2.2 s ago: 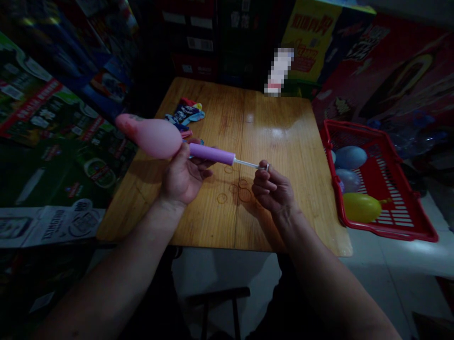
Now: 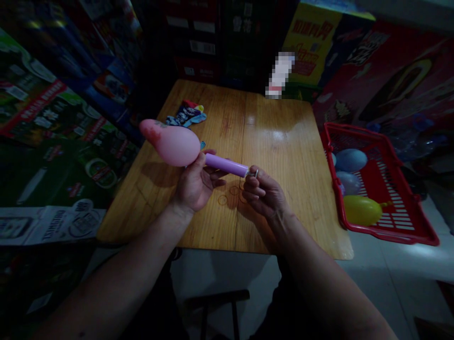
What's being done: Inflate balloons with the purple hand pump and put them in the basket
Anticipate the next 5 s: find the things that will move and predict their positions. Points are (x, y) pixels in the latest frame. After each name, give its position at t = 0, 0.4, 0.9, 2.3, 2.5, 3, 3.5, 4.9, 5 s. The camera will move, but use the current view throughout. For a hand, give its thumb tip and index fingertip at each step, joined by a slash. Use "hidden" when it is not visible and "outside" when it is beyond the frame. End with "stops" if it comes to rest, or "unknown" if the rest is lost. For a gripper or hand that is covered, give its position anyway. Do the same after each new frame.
pink balloon: (176, 145) (156, 135) (175, 141) (179, 142) (157, 136) (158, 135) (171, 139) (150, 136) (174, 143)
purple hand pump: (226, 165) (211, 154) (223, 164) (224, 164) (213, 155) (213, 155) (222, 161) (209, 154) (225, 166)
left hand: (206, 152)/(216, 154) (190, 143)/(201, 142) (202, 149)/(211, 152) (202, 150)/(210, 152) (194, 146)/(204, 147) (194, 145)/(204, 146) (199, 146)/(207, 147) (192, 145)/(201, 144) (200, 150)/(209, 150)
right hand: (250, 172)/(251, 172) (262, 168)/(263, 166) (251, 172)/(251, 171) (255, 171)/(254, 170) (262, 169)/(263, 168) (261, 169)/(260, 167) (258, 169)/(258, 169) (260, 168)/(261, 168) (255, 172)/(254, 171)

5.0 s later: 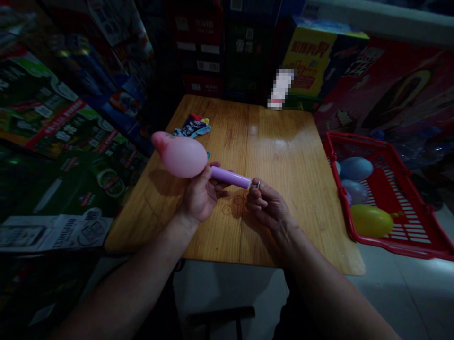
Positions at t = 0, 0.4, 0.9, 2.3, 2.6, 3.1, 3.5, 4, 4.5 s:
pink balloon: (182, 156) (168, 148) (181, 151) (180, 156) (184, 152) (179, 152) (177, 154) (154, 147) (168, 149)
purple hand pump: (230, 177) (218, 168) (229, 173) (231, 177) (231, 175) (226, 175) (225, 176) (211, 164) (219, 168)
left hand: (206, 162)/(215, 161) (199, 156)/(207, 156) (205, 160)/(213, 160) (205, 161)/(215, 161) (208, 160)/(216, 162) (210, 164)/(219, 165) (202, 159)/(212, 162) (195, 157)/(205, 157) (199, 156)/(208, 158)
right hand: (259, 182)/(258, 182) (263, 180)/(262, 178) (259, 181)/(259, 180) (259, 182)/(258, 182) (259, 182)/(258, 181) (253, 186)/(251, 186) (259, 184)/(258, 185) (263, 179)/(263, 179) (267, 179)/(265, 178)

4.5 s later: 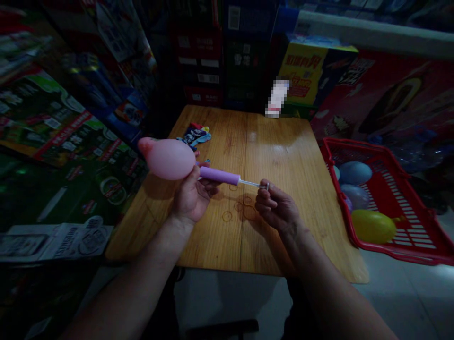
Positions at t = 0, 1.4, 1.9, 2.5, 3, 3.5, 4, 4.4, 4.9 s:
pink balloon: (170, 159) (177, 170) (179, 157) (182, 168) (177, 161) (171, 156) (182, 163) (185, 156) (170, 156)
purple hand pump: (219, 176) (236, 184) (232, 180) (234, 185) (231, 180) (224, 175) (235, 181) (235, 181) (224, 176)
left hand: (199, 165)/(208, 166) (210, 173)/(217, 169) (209, 172)/(216, 169) (213, 173)/(219, 172) (211, 171)/(217, 170) (210, 168)/(216, 168) (216, 170)/(222, 169) (217, 171)/(222, 170) (210, 169)/(213, 167)

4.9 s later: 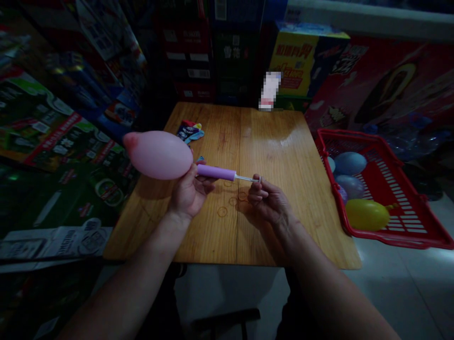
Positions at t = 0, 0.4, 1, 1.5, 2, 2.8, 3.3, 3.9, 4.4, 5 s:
pink balloon: (160, 155) (150, 154) (165, 150) (164, 158) (155, 150) (138, 149) (166, 161) (110, 155) (94, 195) outside
purple hand pump: (216, 172) (209, 171) (220, 173) (225, 178) (217, 175) (205, 171) (226, 187) (233, 174) (201, 191) (200, 192)
left hand: (201, 166)/(205, 164) (200, 167)/(206, 166) (204, 166)/(210, 166) (200, 168)/(207, 167) (199, 167)/(206, 167) (191, 166)/(199, 167) (207, 177)/(214, 176) (162, 173)/(169, 171) (147, 223)/(162, 214) outside
right hand: (253, 180)/(255, 179) (257, 179)/(259, 178) (255, 179)/(257, 178) (254, 180)/(256, 179) (253, 180)/(254, 181) (255, 182)/(256, 182) (238, 189)/(235, 190) (224, 185)/(229, 190) (155, 229)/(167, 231) outside

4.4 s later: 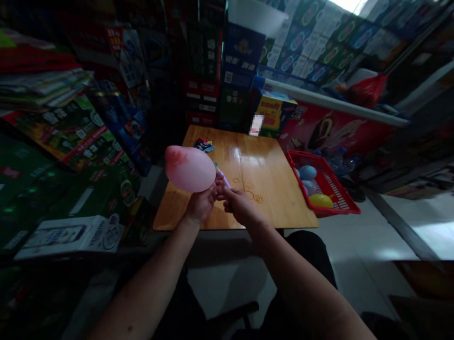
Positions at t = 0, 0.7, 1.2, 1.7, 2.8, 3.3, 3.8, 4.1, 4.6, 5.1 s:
pink balloon: (190, 169) (184, 256) (237, 255) (282, 256) (231, 239) (226, 226) (244, 239) (256, 262) (269, 284) (269, 272)
rubber band: hidden hidden hidden hidden hidden (238, 187) (254, 202) (269, 222) (272, 233) (279, 234)
left hand: (217, 184)/(220, 182) (226, 277)/(224, 248) (286, 277)/(281, 269) (326, 300)/(350, 281) (244, 213)/(243, 216) (233, 200)/(233, 201) (252, 208)/(249, 207) (268, 227)/(261, 222) (272, 227)/(257, 222) (290, 242)/(273, 227)
right hand: (221, 187)/(220, 193) (212, 265)/(223, 268) (262, 261)/(272, 268) (294, 255)/(288, 258) (243, 190)/(242, 193) (239, 183)/(239, 184) (255, 202)/(256, 207) (270, 223)/(270, 223) (284, 247)/(283, 246) (276, 235)/(283, 236)

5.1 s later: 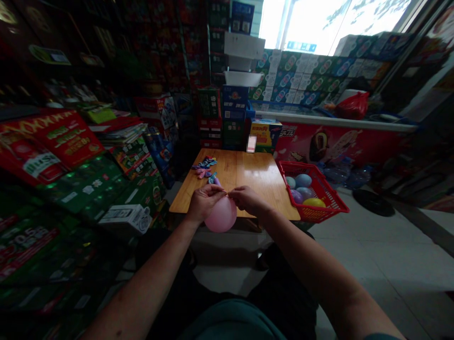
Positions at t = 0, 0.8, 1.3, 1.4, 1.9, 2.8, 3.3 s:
pink balloon: (220, 213) (214, 224) (215, 221) (215, 218) (216, 220) (218, 224) (215, 226)
left hand: (227, 193)/(224, 190) (227, 201)/(227, 200) (223, 197)/(222, 197) (220, 195)/(217, 194) (223, 196)/(223, 195) (229, 201)/(229, 201) (230, 206)/(232, 203)
right hand: (227, 196)/(233, 198) (223, 196)/(229, 199) (221, 194)/(226, 199) (223, 194)/(227, 197) (219, 198)/(223, 201) (225, 201)/(230, 201) (224, 199)/(228, 202)

